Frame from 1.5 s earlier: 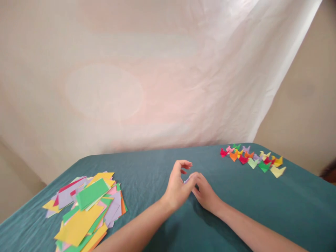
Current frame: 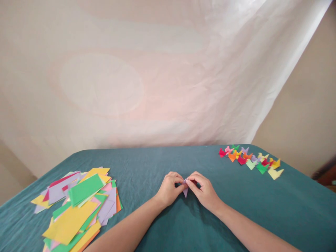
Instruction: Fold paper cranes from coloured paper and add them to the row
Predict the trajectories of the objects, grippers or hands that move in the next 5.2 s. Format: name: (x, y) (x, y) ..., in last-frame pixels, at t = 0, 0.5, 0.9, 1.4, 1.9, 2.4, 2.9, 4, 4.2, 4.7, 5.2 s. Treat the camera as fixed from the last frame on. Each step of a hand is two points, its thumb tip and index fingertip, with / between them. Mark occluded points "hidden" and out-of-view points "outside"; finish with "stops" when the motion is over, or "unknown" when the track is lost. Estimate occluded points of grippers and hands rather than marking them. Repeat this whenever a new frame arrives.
lavender paper crane: (186, 188) (186, 186) (186, 186) (185, 185) (185, 185) (184, 182) (186, 185) (184, 185) (184, 184) (183, 180) (182, 178)
left hand: (187, 185)/(188, 188) (188, 182)/(190, 186) (186, 182)/(189, 185) (187, 181)/(189, 185) (187, 181)/(189, 185) (185, 179)/(187, 181) (188, 184)/(190, 185) (187, 181)/(188, 185) (186, 181)/(188, 185) (185, 178)/(186, 182) (185, 177)/(184, 182)

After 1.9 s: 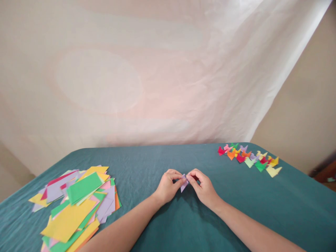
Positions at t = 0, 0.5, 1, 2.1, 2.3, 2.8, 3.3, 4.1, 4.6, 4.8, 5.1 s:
lavender paper crane: (184, 183) (183, 180) (184, 183) (183, 183) (183, 182) (182, 179) (181, 176) (181, 178) (184, 179) stops
left hand: (186, 179)/(187, 183) (184, 177)/(186, 180) (187, 182)/(188, 183) (186, 179)/(187, 183) (185, 179)/(186, 183) (184, 176)/(185, 180) (183, 175)/(182, 180) (184, 177)/(182, 183) (184, 176)/(186, 180) (184, 177)/(186, 179) (184, 177)/(183, 178)

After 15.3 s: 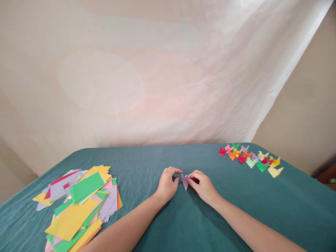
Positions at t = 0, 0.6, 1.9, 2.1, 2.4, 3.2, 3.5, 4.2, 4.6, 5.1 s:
lavender paper crane: (185, 181) (186, 180) (186, 174) (186, 174) (187, 175) (186, 175) (186, 175) (186, 181) stops
left hand: (176, 179)/(182, 175) (178, 182)/(183, 175) (185, 177)/(185, 180) (185, 177)/(185, 180) (186, 177)/(185, 181) (183, 175)/(183, 176) (182, 175)/(184, 177) (183, 182)/(185, 181) (183, 181)/(184, 183) (182, 183)/(185, 180)

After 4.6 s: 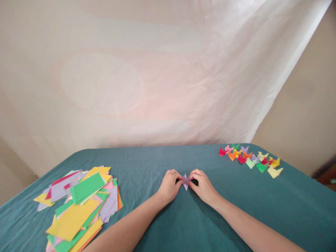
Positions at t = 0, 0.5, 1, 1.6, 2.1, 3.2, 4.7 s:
left hand: (183, 181)/(184, 183) (182, 183)/(185, 181) (179, 182)/(183, 176) (180, 178)/(183, 172) (183, 181)/(189, 183) (184, 179)/(186, 180) (182, 182)/(184, 184)
right hand: (188, 182)/(188, 183) (188, 184)/(186, 180) (194, 183)/(188, 174) (190, 178)/(189, 178) (189, 182)/(188, 182) (189, 179)/(188, 179) (188, 182)/(188, 184)

